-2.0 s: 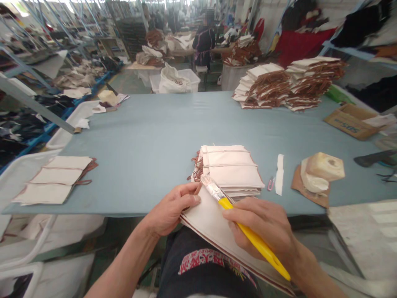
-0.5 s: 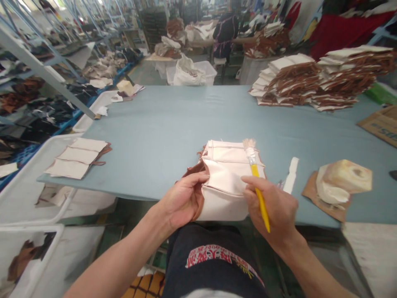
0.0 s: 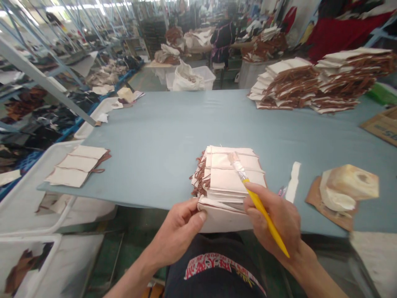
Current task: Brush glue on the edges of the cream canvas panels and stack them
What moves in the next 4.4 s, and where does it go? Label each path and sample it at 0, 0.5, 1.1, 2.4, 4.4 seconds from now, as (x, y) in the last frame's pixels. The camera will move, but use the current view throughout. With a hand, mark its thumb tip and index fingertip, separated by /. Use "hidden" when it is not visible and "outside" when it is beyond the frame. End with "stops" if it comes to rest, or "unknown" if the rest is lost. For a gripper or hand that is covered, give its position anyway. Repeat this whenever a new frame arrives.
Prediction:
yellow-handled glue brush: (256, 199) (264, 209) (234, 214) (252, 204) (317, 252)
cream canvas panel with brown trim: (226, 217) (218, 201) (200, 195) (204, 193) (219, 209)
left hand: (210, 211)/(216, 224) (210, 203)/(219, 210) (206, 202)/(209, 214) (203, 202)/(217, 205) (215, 209)/(215, 228)
right hand: (248, 207)/(241, 191) (276, 203)/(248, 202) (235, 220)/(220, 216) (280, 198)/(249, 204) (326, 259)/(308, 255)

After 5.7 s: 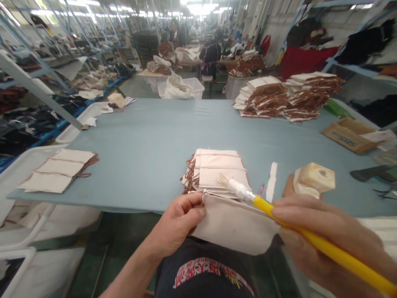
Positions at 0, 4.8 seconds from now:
yellow-handled glue brush: (298, 226) (83, 155)
right hand: (270, 218)/(268, 212) (83, 148)/(89, 156)

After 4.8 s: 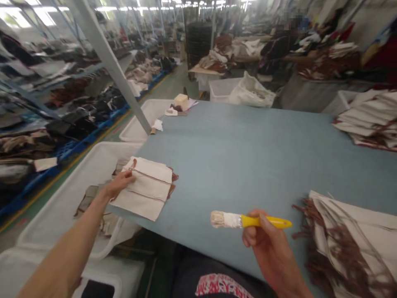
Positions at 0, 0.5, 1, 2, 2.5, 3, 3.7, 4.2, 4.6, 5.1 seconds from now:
yellow-handled glue brush: (251, 221) (293, 239) outside hidden hidden hidden hidden hidden hidden hidden
right hand: (261, 215)/(248, 217) (304, 232)/(290, 234) outside unknown

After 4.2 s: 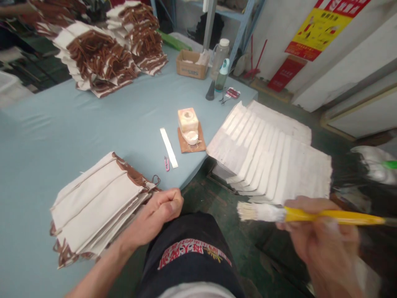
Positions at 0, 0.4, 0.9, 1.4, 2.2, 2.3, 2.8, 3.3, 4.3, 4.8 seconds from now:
yellow-handled glue brush: (309, 215) (272, 205) (288, 213) (287, 206) (302, 219) (335, 214) (295, 221) (295, 235) hidden hidden
left hand: (183, 199)/(170, 216) (218, 214)/(215, 222) (208, 216)/(205, 228) (232, 217)/(224, 214) (204, 214)/(203, 224) (198, 207)/(194, 219) (225, 232)/(227, 236) (222, 242)/(220, 253) (228, 240)/(235, 238) (227, 232)/(232, 240)
right hand: (323, 211)/(296, 210) (284, 201)/(269, 199) (300, 204)/(286, 205) (287, 193)/(279, 206) (302, 200)/(299, 221) (317, 193)/(316, 219) (290, 200)/(287, 220) (285, 213)/(276, 232) unknown

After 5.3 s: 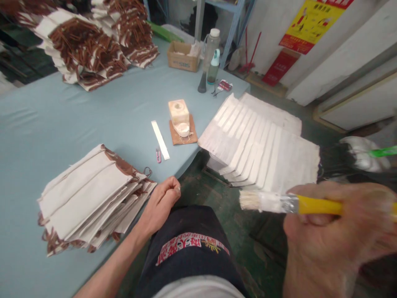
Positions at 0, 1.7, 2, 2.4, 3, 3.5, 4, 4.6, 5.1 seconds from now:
yellow-handled glue brush: (323, 207) hidden (295, 226) (291, 227) (316, 210) (289, 219) (320, 203) (297, 214) (301, 199)
left hand: (181, 188)/(179, 197) (208, 214)/(213, 217) (207, 214)/(212, 220) (203, 215)/(209, 223) (196, 204)/(194, 210) (209, 216)/(205, 224) (195, 208)/(191, 217) (217, 222)/(212, 233) (195, 207)/(189, 219)

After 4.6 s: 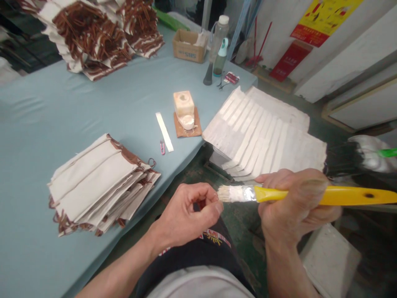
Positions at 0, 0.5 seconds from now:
yellow-handled glue brush: (305, 195) (307, 184)
left hand: (221, 206)/(216, 217) (198, 195)/(193, 205)
right hand: (309, 176)/(279, 195) (351, 156)/(308, 184)

